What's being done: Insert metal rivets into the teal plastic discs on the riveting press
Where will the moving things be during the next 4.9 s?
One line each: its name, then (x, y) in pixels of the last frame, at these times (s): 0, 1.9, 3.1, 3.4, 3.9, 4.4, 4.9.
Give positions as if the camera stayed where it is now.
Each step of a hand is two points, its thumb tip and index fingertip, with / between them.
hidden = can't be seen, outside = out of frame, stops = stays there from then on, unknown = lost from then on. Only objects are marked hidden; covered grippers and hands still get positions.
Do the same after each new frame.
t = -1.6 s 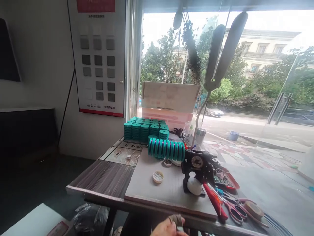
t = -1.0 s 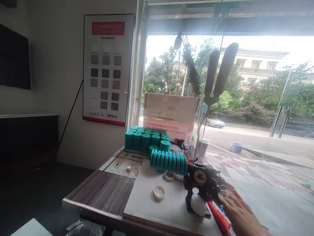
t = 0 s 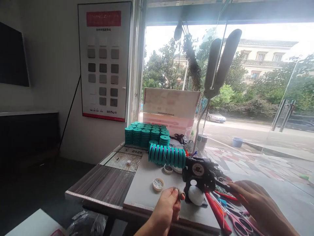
black press crank handle: (226, 187) (220, 168) stops
right hand: (231, 196)/(226, 188) (220, 168)/(215, 169) (165, 157)/(170, 150) (164, 156)/(169, 151) (166, 155)/(169, 150) (164, 157)/(169, 150) (165, 157)/(169, 150)

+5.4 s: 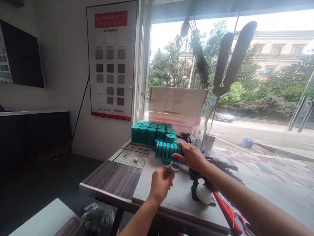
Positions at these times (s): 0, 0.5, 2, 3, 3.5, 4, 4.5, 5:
left hand: (175, 174)/(173, 179) (171, 154)/(172, 156) (168, 170)/(168, 167) (170, 172)/(169, 167) (188, 171)/(185, 171) (196, 180)/(197, 187) (194, 183)/(194, 189) (195, 166)/(192, 170)
right hand: (173, 154)/(177, 148) (173, 154)/(177, 148) (173, 153)/(178, 148) (175, 151)/(177, 148) (177, 150)/(177, 147) (178, 148)/(176, 145) (188, 168)/(186, 178) (190, 178)/(191, 189)

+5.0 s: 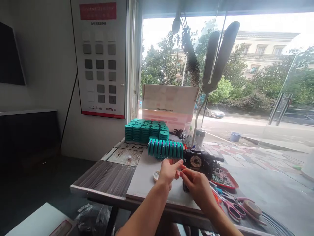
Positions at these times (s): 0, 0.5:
right hand: (180, 172)/(181, 182) (174, 145)/(171, 143)

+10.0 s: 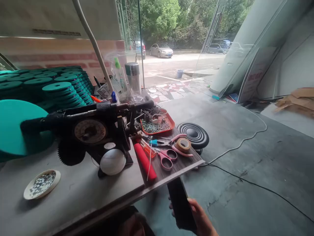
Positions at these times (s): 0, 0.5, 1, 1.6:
black smartphone: (181, 204) (186, 227) outside outside
right hand: (187, 196)/(173, 195) (194, 214)/(172, 219) outside outside

